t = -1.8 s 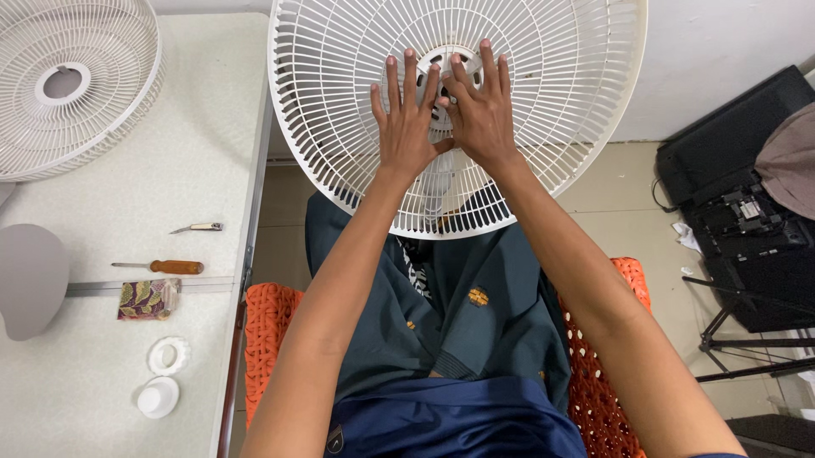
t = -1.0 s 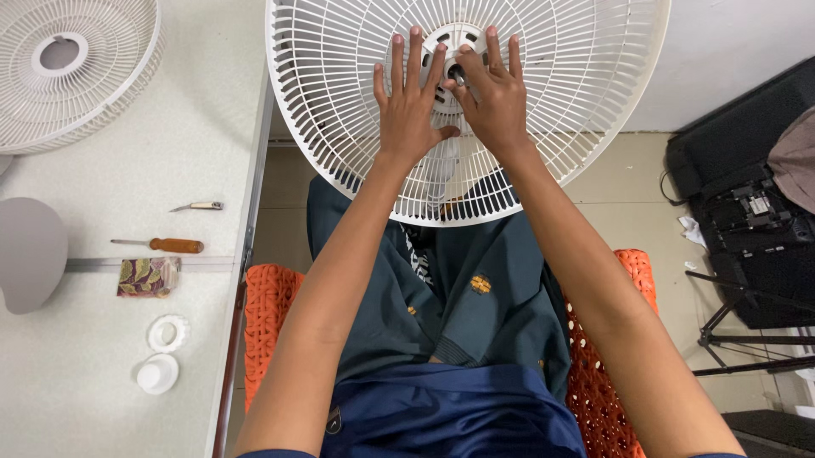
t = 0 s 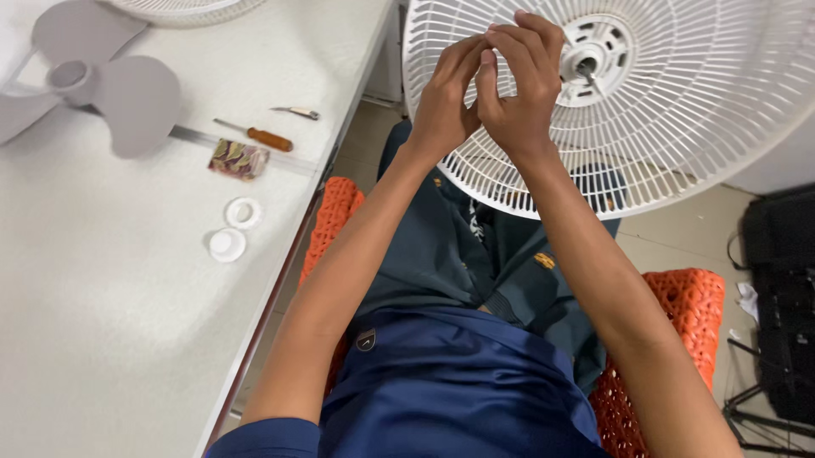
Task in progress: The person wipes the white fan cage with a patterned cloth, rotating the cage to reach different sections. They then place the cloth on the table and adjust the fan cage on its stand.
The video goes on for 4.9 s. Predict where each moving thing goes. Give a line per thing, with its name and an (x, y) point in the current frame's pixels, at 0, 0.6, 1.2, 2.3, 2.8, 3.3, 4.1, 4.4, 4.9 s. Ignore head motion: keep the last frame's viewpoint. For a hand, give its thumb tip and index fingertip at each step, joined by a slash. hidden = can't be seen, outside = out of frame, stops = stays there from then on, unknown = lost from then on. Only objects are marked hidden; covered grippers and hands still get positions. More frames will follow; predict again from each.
white plastic ring nut: (242, 212) (242, 212) (212, 196) (310, 103) (531, 124) (541, 140) (529, 141) (530, 143) (523, 142)
patterned cloth: (238, 159) (238, 159) (210, 155) (338, 87) (570, 134) (577, 166) (575, 152) (574, 159) (564, 158)
left hand: (485, 89)/(489, 43) (203, 168)/(201, 157) (254, 215)/(211, 186) (321, 110)/(313, 80) (556, 138)/(558, 109) (557, 153)/(569, 129) (545, 155)/(554, 129) (548, 156)/(555, 129) (540, 154)/(548, 130)
right hand: (489, 58)/(488, 40) (264, 130)/(249, 120) (234, 175)/(223, 149) (338, 97)/(326, 85) (568, 134)/(561, 125) (595, 167)/(581, 153) (565, 160)/(567, 136) (581, 145)/(568, 141) (566, 157)/(568, 146)

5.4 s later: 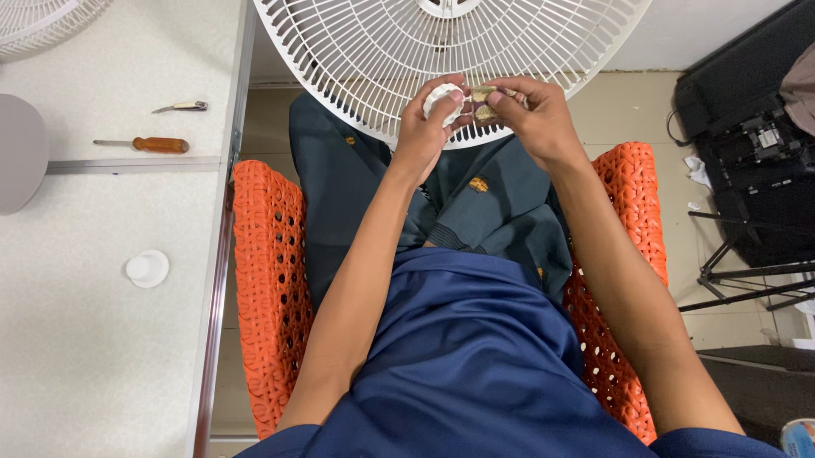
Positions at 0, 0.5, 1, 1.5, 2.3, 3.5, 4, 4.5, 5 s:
white plastic ring nut: (442, 103) (460, 94) (446, 80) (450, 82) (450, 91) (447, 93) (457, 102) (451, 100) (449, 100)
patterned cloth: (488, 104) (470, 78) (458, 84) (464, 82) hidden hidden hidden (457, 113) (461, 98)
left hand: (455, 97)/(464, 80) (450, 90)/(471, 85) (431, 78)/(458, 73) (440, 80)/(465, 78) (441, 85)/(464, 82) stops
right hand: (495, 96)/(486, 83) (482, 112)/(468, 71) (481, 118)/(462, 75) (484, 115)/(470, 68) (483, 118)/(470, 73) (479, 122)/(464, 80) stops

